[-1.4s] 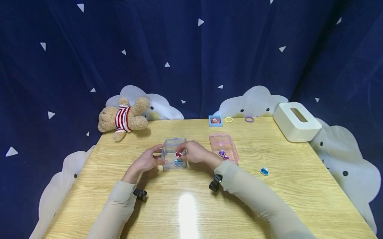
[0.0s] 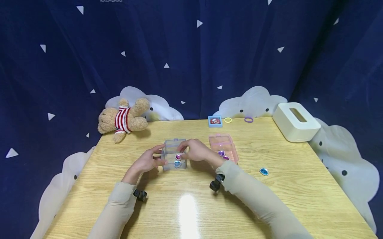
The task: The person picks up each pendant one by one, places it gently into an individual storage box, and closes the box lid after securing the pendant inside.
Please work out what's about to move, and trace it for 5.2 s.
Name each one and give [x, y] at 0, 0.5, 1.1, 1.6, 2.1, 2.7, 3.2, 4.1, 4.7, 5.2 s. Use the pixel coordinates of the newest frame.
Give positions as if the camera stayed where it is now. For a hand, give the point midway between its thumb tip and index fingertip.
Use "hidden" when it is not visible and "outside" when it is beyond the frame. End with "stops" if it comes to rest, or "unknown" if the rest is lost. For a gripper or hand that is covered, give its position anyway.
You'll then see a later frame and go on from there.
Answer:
teal heart pendant: [264, 172] [264, 172] [264, 172] [264, 172] [264, 172] [264, 172] [263, 171] [263, 171] [262, 168] [258, 159]
right hand: [181, 154] [189, 148] [209, 146] [227, 147] [245, 151] [259, 162] [264, 170] [263, 172] [263, 170] [258, 161]

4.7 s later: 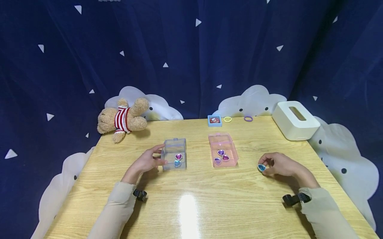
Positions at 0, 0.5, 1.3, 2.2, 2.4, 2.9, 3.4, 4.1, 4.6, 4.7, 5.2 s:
teal heart pendant: [262, 167] [257, 158] [230, 147] [196, 148] [189, 150] [178, 153] [175, 156] [169, 160] stops
right hand: [263, 168] [258, 160] [231, 150] [198, 149] [190, 150] [180, 154] [177, 157] [177, 158] [178, 155] [178, 154] [182, 144]

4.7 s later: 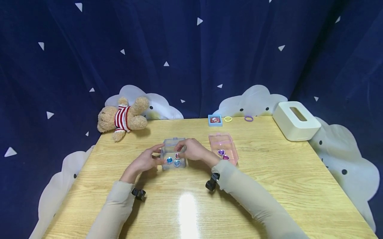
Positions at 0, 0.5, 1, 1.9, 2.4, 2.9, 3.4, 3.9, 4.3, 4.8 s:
right hand: [178, 153] [183, 143] [185, 143] [186, 137] [185, 137] [185, 140] [185, 143] [184, 145] stops

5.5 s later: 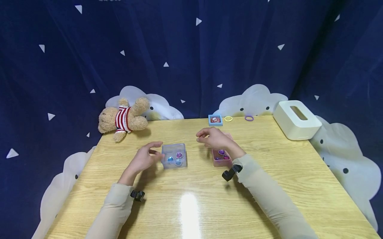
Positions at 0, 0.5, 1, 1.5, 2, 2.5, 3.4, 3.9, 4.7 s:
left hand: [165, 149] [182, 145] [208, 152] [216, 153] stops
right hand: [198, 138] [214, 132] [226, 131] [232, 133] [233, 136] [235, 135] [237, 133] [237, 137] [236, 142]

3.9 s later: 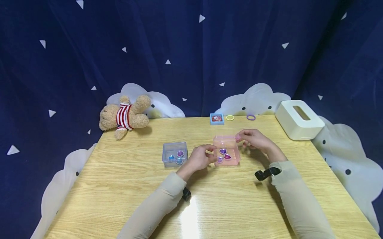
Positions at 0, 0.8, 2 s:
right hand: [239, 136] [238, 142] [237, 144]

